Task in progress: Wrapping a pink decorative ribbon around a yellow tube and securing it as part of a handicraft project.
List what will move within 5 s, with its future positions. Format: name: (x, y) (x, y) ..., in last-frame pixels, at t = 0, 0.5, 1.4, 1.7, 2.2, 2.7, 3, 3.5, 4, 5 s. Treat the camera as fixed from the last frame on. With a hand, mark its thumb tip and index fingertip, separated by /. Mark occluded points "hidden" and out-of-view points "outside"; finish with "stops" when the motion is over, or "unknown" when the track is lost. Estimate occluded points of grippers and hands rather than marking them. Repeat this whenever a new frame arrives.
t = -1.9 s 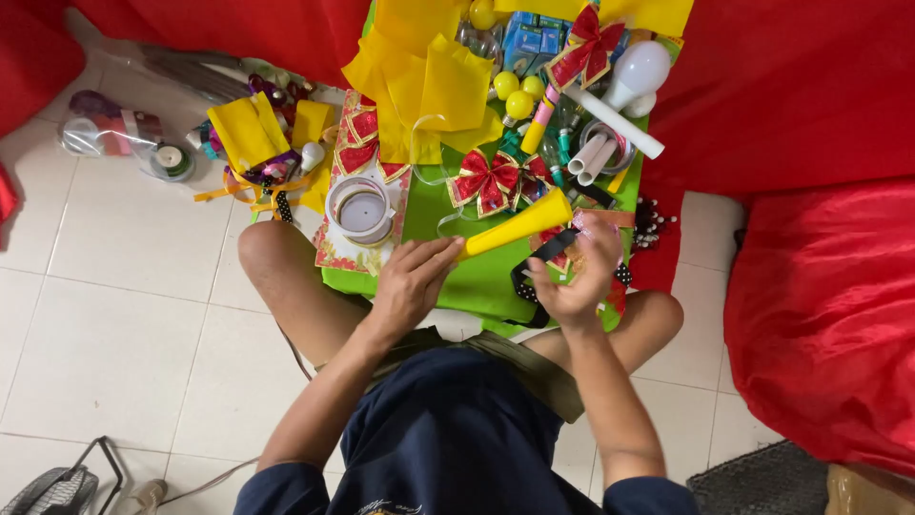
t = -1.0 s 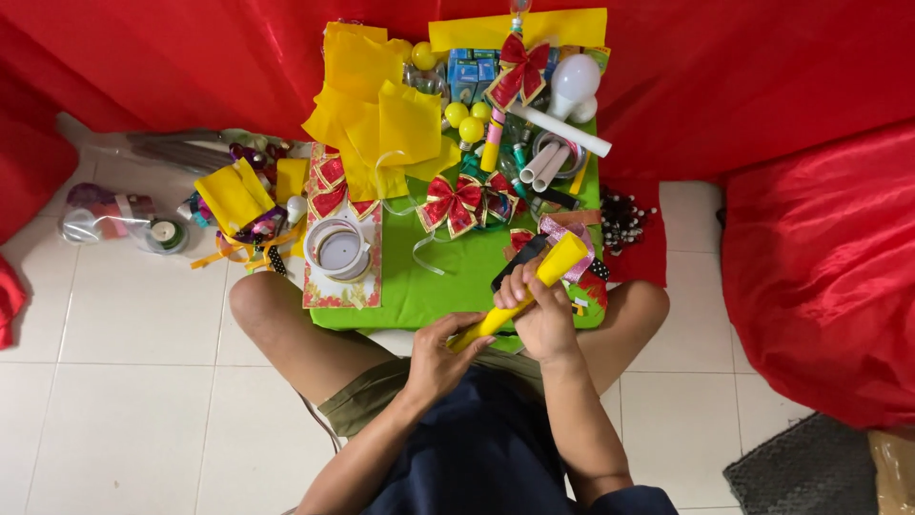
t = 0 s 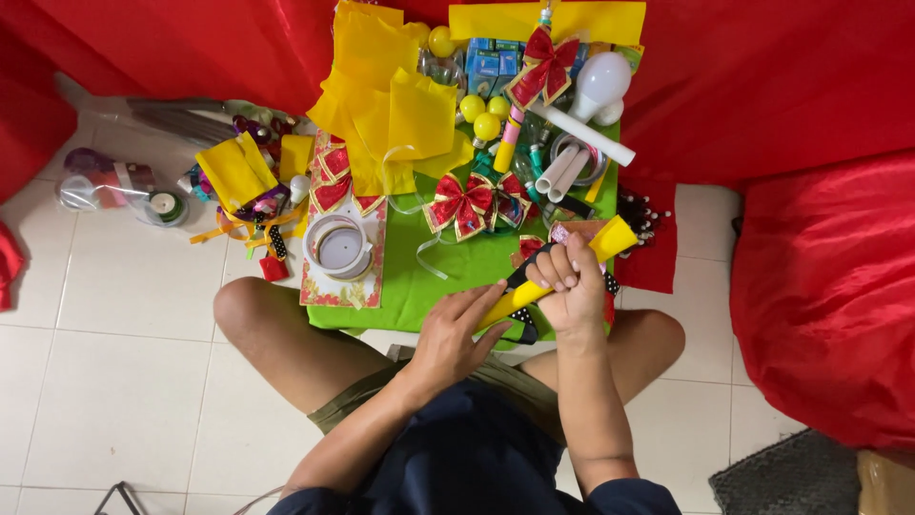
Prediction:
yellow paper-wrapped tube: (548, 280) (561, 245) (529, 230) (475, 250) (439, 283) (423, 286) (453, 308) (458, 325) (463, 314) (453, 319)
left hand: (510, 321)/(507, 284) (543, 256)/(559, 237) (484, 244)/(475, 220) (431, 258)/(425, 243) (395, 268)/(393, 233) (427, 287)/(431, 259) (456, 295)/(478, 292) (466, 303)/(488, 302) (485, 298)/(497, 296) (481, 311)/(493, 287)
right hand: (572, 237)/(580, 274) (595, 218)/(604, 243) (621, 190)/(595, 214) (545, 242)/(520, 219) (472, 315)/(474, 295) (517, 300)/(512, 273) (515, 287)/(503, 261) (484, 293)/(489, 248) (495, 294)/(519, 244) (501, 311)/(509, 287)

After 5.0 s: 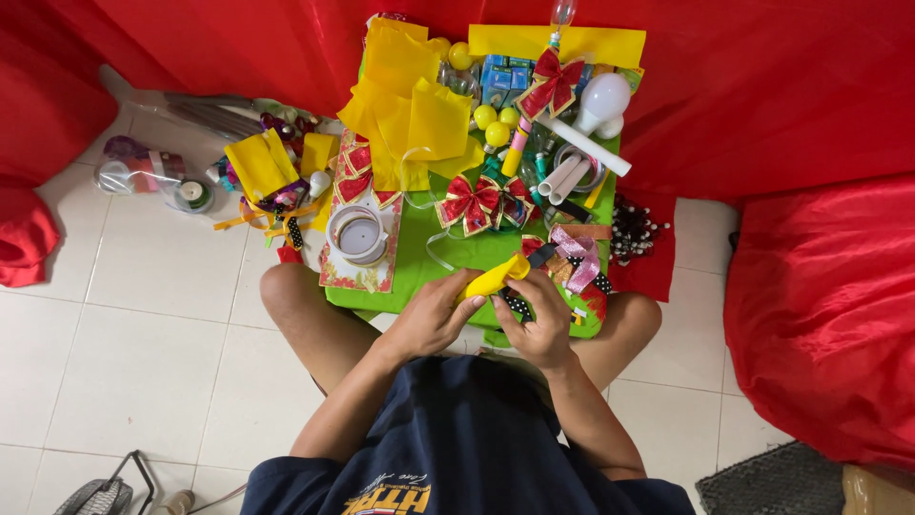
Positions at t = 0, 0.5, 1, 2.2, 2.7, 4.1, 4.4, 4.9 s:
yellow paper-wrapped tube: (457, 302) (457, 299) (455, 303) (443, 314) (444, 313) (438, 321) (442, 317) (432, 302)
left hand: (482, 296)/(493, 277) (482, 304)/(493, 280) (483, 303)/(497, 286) (483, 318)/(494, 296) (486, 319)/(499, 301) (480, 328)/(493, 317) (479, 318)/(492, 312) (483, 308)/(484, 282)
right hand: (499, 297)/(507, 276) (492, 302)/(502, 290) (518, 292)/(516, 279) (494, 316)/(501, 311) (496, 319)/(509, 316) (498, 327)/(501, 327) (495, 319)/(497, 314) (491, 314)/(501, 297)

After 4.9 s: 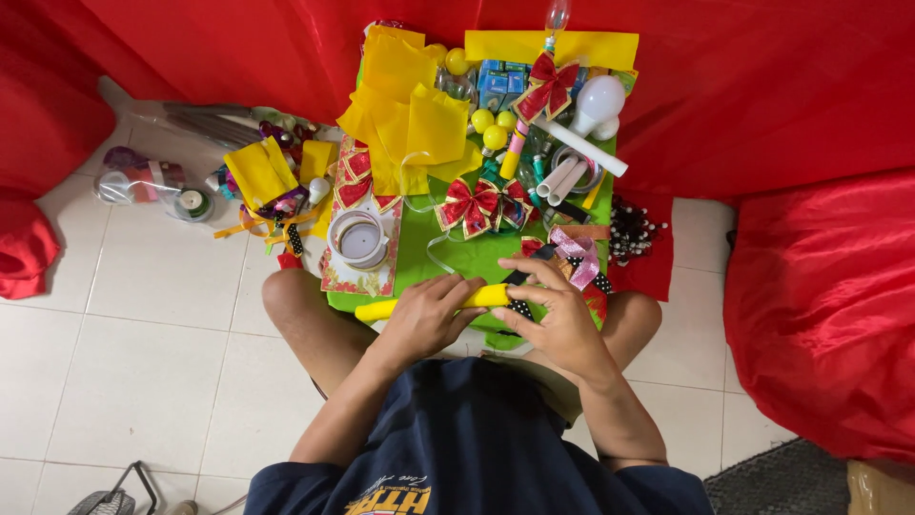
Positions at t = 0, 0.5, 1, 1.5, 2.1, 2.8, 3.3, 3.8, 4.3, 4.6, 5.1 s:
yellow paper-wrapped tube: (435, 303) (434, 300) (436, 300) (483, 293) (484, 273) (460, 284) (445, 287) (449, 293) stops
left hand: (486, 309)/(486, 283) (487, 308)/(485, 282) (482, 307)/(483, 281) (517, 342)/(528, 336) (459, 275)/(447, 247) (458, 281)/(454, 259) (454, 286)/(454, 265) (462, 292)/(463, 271) stops
right hand: (494, 315)/(503, 297) (494, 306)/(501, 307) (494, 307)/(501, 297) (502, 292)/(478, 287) (477, 303)/(490, 267) (459, 304)/(479, 288) (462, 317)/(485, 287) (463, 309)/(471, 292) (465, 302)/(474, 285) (470, 290)/(474, 278) (473, 303)/(467, 292)

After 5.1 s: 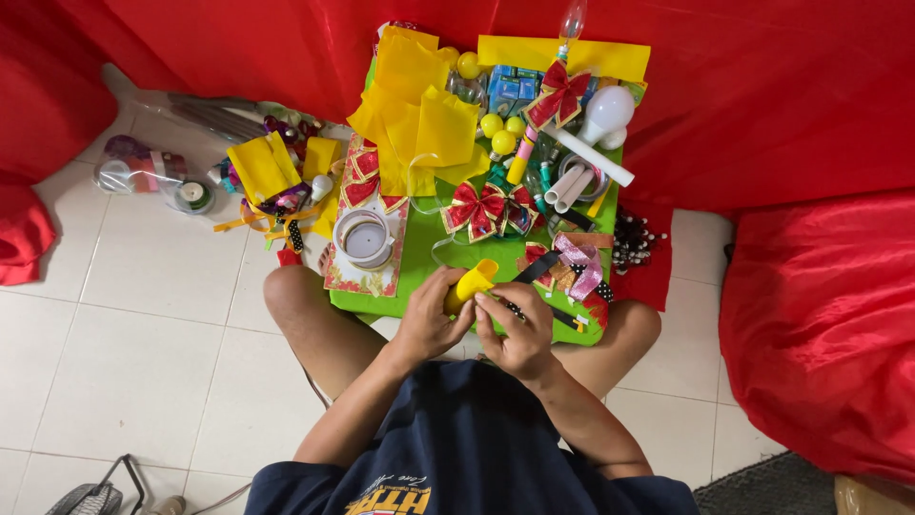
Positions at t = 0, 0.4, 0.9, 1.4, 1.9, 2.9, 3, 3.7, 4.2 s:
left hand: (471, 297)/(472, 274) (471, 296)/(474, 272) (475, 301)/(479, 277) (482, 304)/(487, 281) (484, 304)/(491, 284) (491, 307)/(497, 286) stops
right hand: (481, 306)/(475, 295) (476, 299)/(480, 280) (475, 299)/(483, 290) (501, 293)/(500, 272) (496, 302)/(490, 297) (501, 307)/(502, 299) (504, 309)/(506, 298) (496, 312)/(498, 309) (495, 314)/(500, 300)

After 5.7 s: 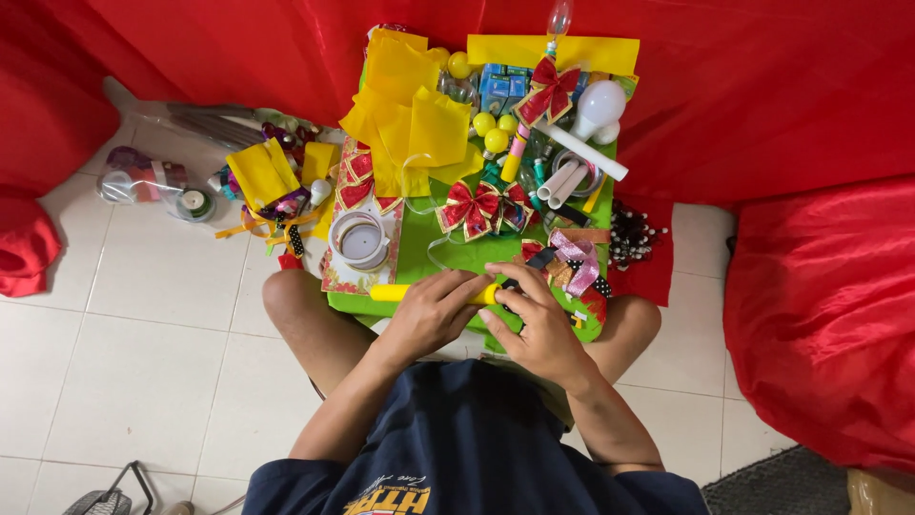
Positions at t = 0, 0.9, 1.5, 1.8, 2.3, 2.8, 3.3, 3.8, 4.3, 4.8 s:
yellow paper-wrapped tube: (436, 293) (447, 331) (447, 339) (445, 335) (447, 334) (443, 325) (438, 289) (461, 288) (450, 289) (429, 301)
left hand: (482, 299)/(490, 281) (475, 332)/(491, 328) (476, 346)/(494, 339) (474, 335)/(485, 335) (481, 339)/(494, 331) (478, 321)/(490, 312) (430, 240)/(437, 227) (463, 284)/(464, 267) (457, 292)/(449, 278) (432, 302)/(426, 286)
right hand: (481, 311)/(492, 307) (491, 337)/(487, 324) (485, 340)/(491, 339) (483, 336)/(481, 326) (483, 341)/(493, 335) (498, 324)/(493, 297) (454, 333)/(444, 312) (474, 325)/(466, 311) (471, 334)/(470, 314) (460, 343)/(454, 324)

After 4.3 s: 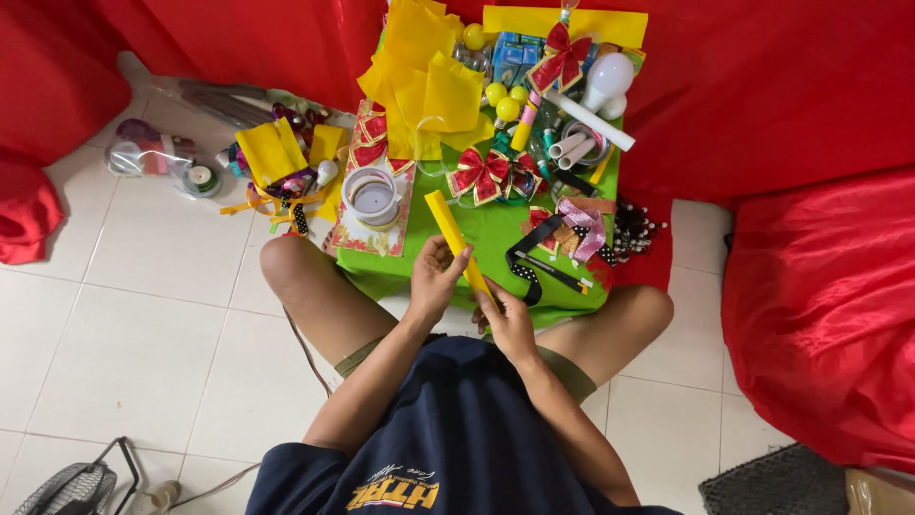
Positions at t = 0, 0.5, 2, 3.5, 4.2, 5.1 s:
yellow paper-wrapped tube: (460, 249) (439, 260) (430, 238) (431, 238) (433, 244) (482, 269)
pink ribbon: (585, 229) (585, 229) (581, 213) (625, 213) (653, 238) (558, 268)
left hand: (467, 252)/(459, 239) (443, 260)/(437, 245) (431, 224)/(440, 219) (432, 224)/(440, 217) (441, 229)/(450, 208) (501, 266)/(505, 207)
right hand: (480, 293)/(478, 276) (469, 301)/(463, 285) (574, 225)/(573, 222) (660, 212)/(667, 213) (678, 214)/(674, 200) (556, 253)/(557, 248)

